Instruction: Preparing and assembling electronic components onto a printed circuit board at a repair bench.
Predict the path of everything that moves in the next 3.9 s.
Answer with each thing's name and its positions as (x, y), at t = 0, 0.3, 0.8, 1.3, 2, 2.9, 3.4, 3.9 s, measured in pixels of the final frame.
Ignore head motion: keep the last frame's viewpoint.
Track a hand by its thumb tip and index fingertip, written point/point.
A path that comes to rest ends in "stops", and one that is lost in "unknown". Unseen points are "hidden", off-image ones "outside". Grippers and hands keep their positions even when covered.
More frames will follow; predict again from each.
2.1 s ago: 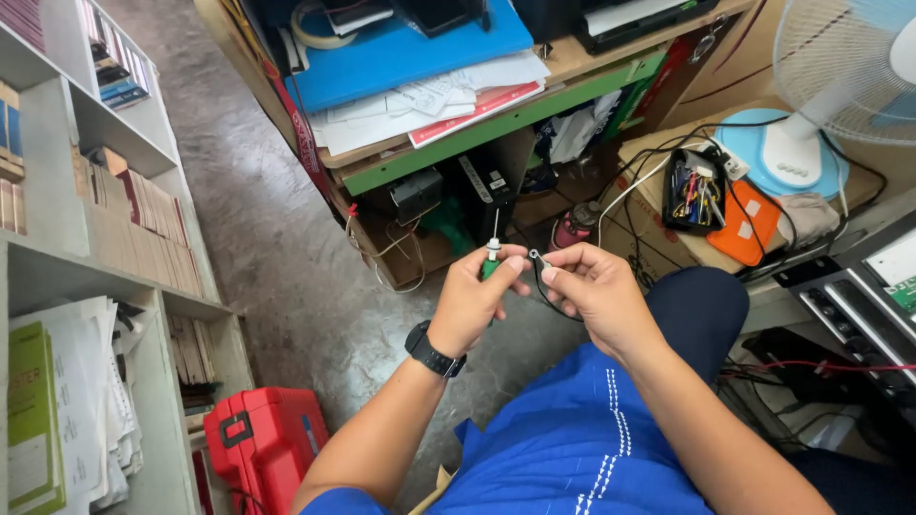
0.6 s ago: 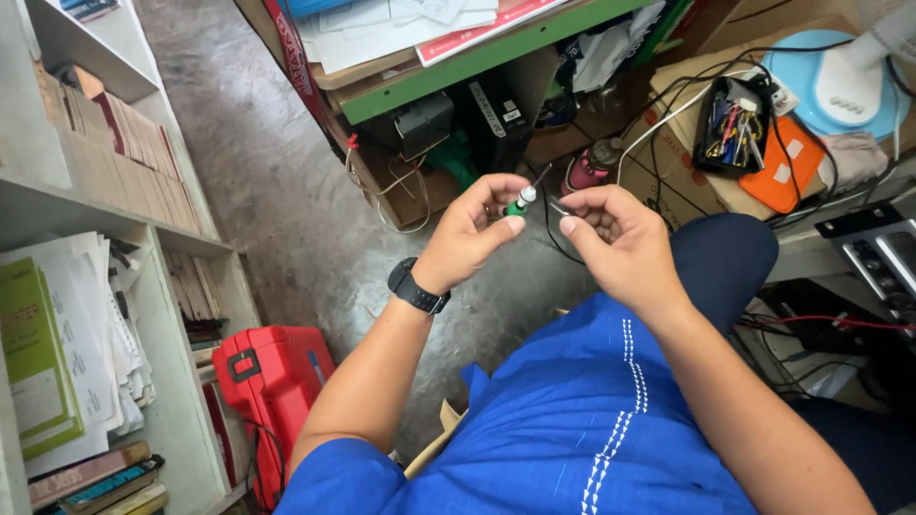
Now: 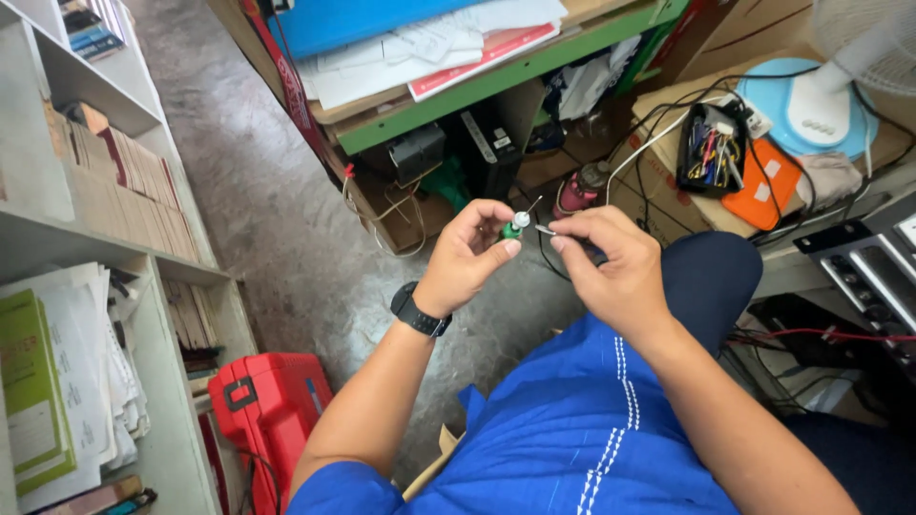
green-handled screwdriver with white nozzle piece: (515, 226) (509, 227) (517, 234) (509, 241) (514, 239) (509, 243) (507, 246) (519, 235)
black metal tweezers: (552, 232) (556, 244) (558, 245) (549, 253) (558, 260) (552, 258) (554, 260) (560, 257)
left hand: (520, 243)/(512, 212) (520, 242)/(501, 220) (531, 252)/(516, 220) (529, 247)/(512, 230) (523, 243)/(524, 231) (528, 245)/(528, 234) (529, 250)/(531, 239) (525, 241)/(529, 211)
right hand: (557, 236)/(551, 225) (555, 242)/(545, 236) (552, 243)/(544, 235) (542, 256)/(530, 242) (544, 254)/(534, 239) (541, 254)/(530, 238) (540, 257)/(530, 242) (548, 253)/(540, 235)

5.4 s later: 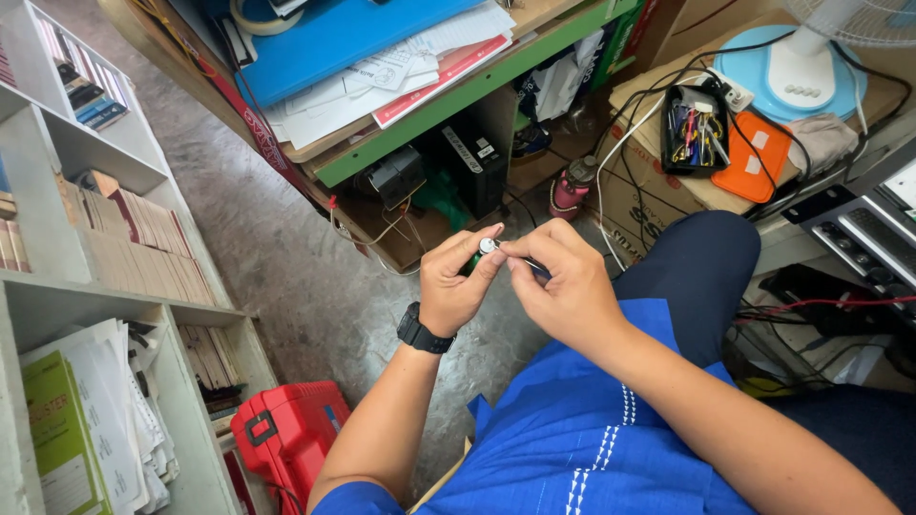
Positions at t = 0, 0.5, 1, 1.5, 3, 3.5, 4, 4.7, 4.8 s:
left hand: (503, 252)/(499, 224) (496, 250)/(487, 238) (495, 251)/(500, 240) (498, 251)/(495, 232) (506, 254)/(497, 236) (490, 244)/(506, 229) (490, 245)/(495, 233) (482, 245)/(496, 241) (481, 244)/(496, 240)
right hand: (517, 259)/(504, 247) (517, 256)/(506, 246) (520, 254)/(509, 243) (521, 258)/(509, 246) (524, 258)/(515, 247) (526, 252)/(520, 239) (523, 252)/(516, 242) (532, 247)/(524, 236) (527, 255)/(520, 244)

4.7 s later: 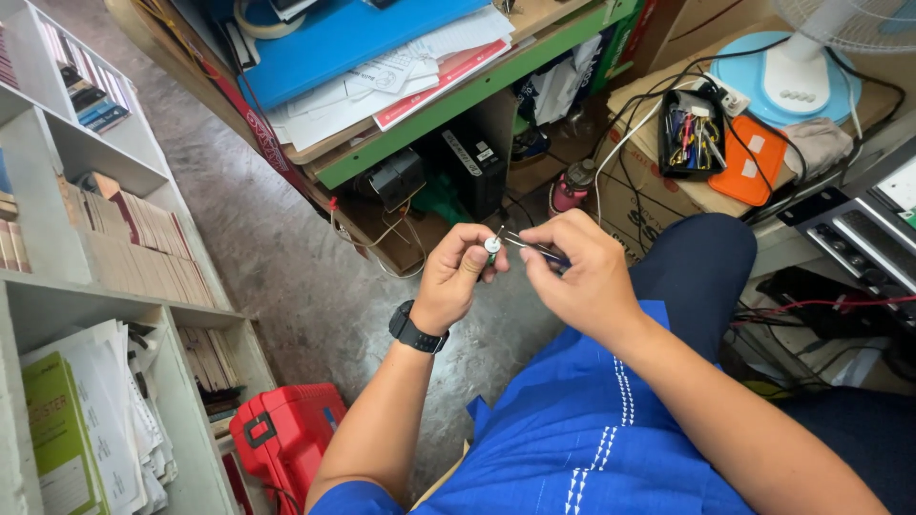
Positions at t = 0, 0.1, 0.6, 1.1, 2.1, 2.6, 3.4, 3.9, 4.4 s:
black metal tweezers: (538, 250) (536, 255) (544, 250) (528, 247) (536, 252) (520, 244) (529, 230) (534, 251) (550, 249)
left hand: (481, 246)/(495, 242) (480, 244)/(494, 240) (476, 238)/(500, 240) (484, 236)/(506, 239) (488, 241)/(513, 240) (522, 254)/(513, 267) (517, 245)/(517, 231) (517, 253)/(520, 227) (504, 254)/(521, 237)
right hand: (530, 247)/(522, 236) (526, 255)/(518, 244) (531, 247)/(525, 236) (527, 242)/(517, 241) (523, 252)/(518, 241) (527, 247)/(514, 259) (534, 236)/(524, 235) (525, 244)/(516, 243) (532, 238)/(523, 234)

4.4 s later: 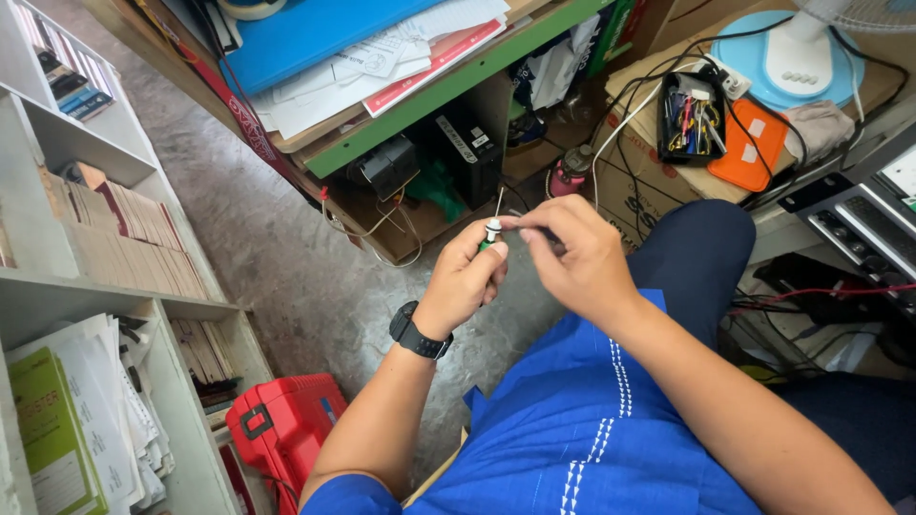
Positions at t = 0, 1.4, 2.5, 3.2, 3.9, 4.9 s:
black metal tweezers: (547, 239) (524, 224) (518, 225) (517, 214) hidden (520, 212)
left hand: (500, 244)/(517, 226) (510, 253)/(519, 213) (510, 251)/(505, 205) (510, 250)/(505, 205) (509, 246)/(498, 197) (496, 240)/(512, 212)

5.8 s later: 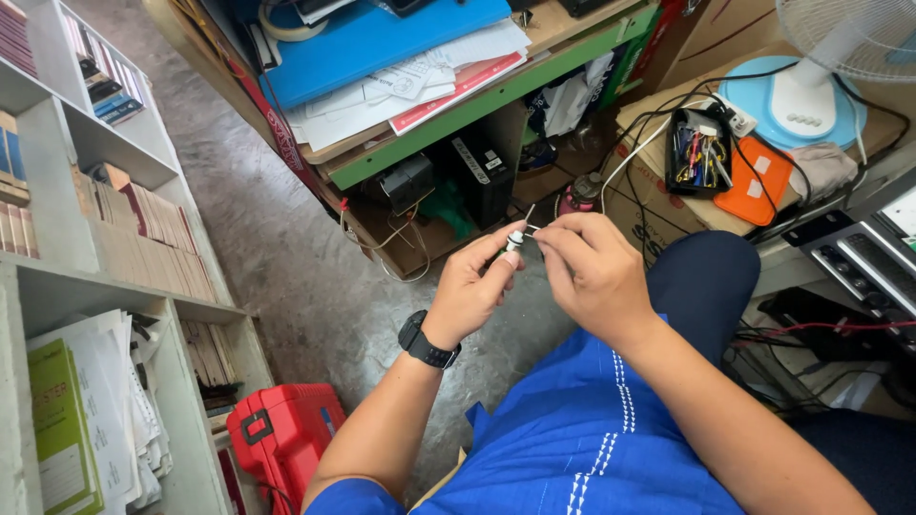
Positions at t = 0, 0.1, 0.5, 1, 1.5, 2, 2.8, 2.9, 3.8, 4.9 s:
green-handled screwdriver with white nozzle piece: (511, 249) (508, 246) (493, 249) (489, 248) (472, 248) (534, 235) (621, 220) (633, 223) (744, 229) (531, 245)
black metal tweezers: (535, 233) (532, 235) (532, 232) (534, 254) (545, 235) (678, 173) hidden hidden hidden hidden
yellow utility knife: hidden hidden hidden hidden hidden outside outside outside outside (583, 234)
left hand: (513, 257)/(523, 226) (513, 254)/(522, 219) (513, 252)/(512, 209) (520, 244)/(520, 244) (508, 251)/(500, 205) (564, 252)/(562, 206) (650, 231)/(654, 205) (660, 242)/(670, 198) (770, 250)/(775, 218) (528, 258)/(529, 238)
right hand: (551, 237)/(540, 236) (548, 240)/(538, 238) (548, 238)/(536, 237) (533, 255)/(527, 251) (548, 241)/(538, 226) (682, 177)/(683, 176) (699, 207)/(708, 172) (709, 217)/(723, 183) outside (582, 236)/(576, 221)

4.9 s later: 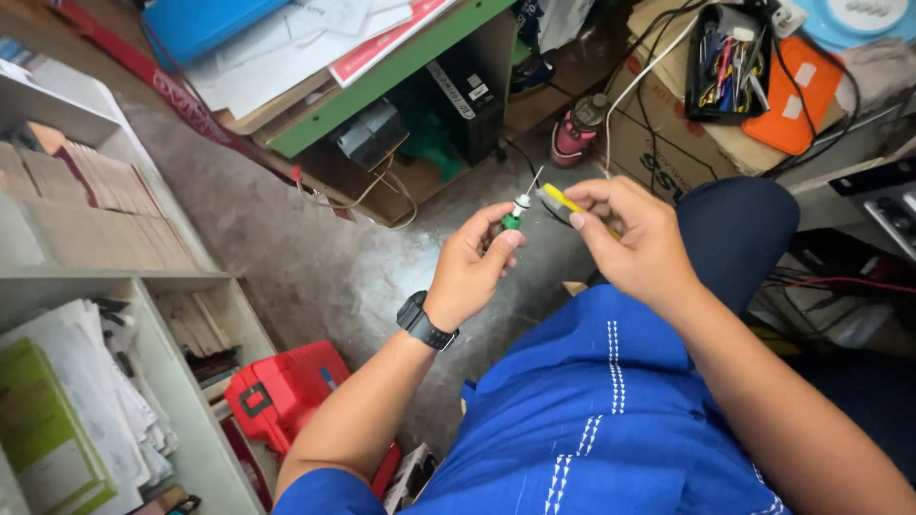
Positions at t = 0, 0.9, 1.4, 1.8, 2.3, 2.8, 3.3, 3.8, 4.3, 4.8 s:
green-handled screwdriver with white nozzle piece: (515, 216) (481, 240) (491, 234) (495, 227) (491, 249) (485, 252) (490, 250) (494, 251) (497, 250) (508, 234)
yellow utility knife: (575, 209) (513, 229) (542, 232) (536, 231) (532, 230) (519, 226) (528, 225) (548, 220) (538, 227) (560, 224)
left hand: (512, 232)/(513, 207) (494, 231)/(506, 237) (493, 236)/(505, 241) (497, 232)/(494, 225) (500, 230)/(511, 231) (497, 231)/(504, 233) (501, 227)/(510, 231) (504, 230)/(505, 224) (505, 234)/(514, 229) (513, 240)/(522, 227)
right hand: (575, 211)/(567, 194) (518, 231)/(512, 231) (544, 232)/(540, 231) (538, 232)/(533, 231) (543, 232)/(534, 232) (531, 229)/(525, 231) (540, 228)/(533, 231) (557, 225)/(548, 227) (549, 229)/(538, 226) (575, 223)/(561, 222)

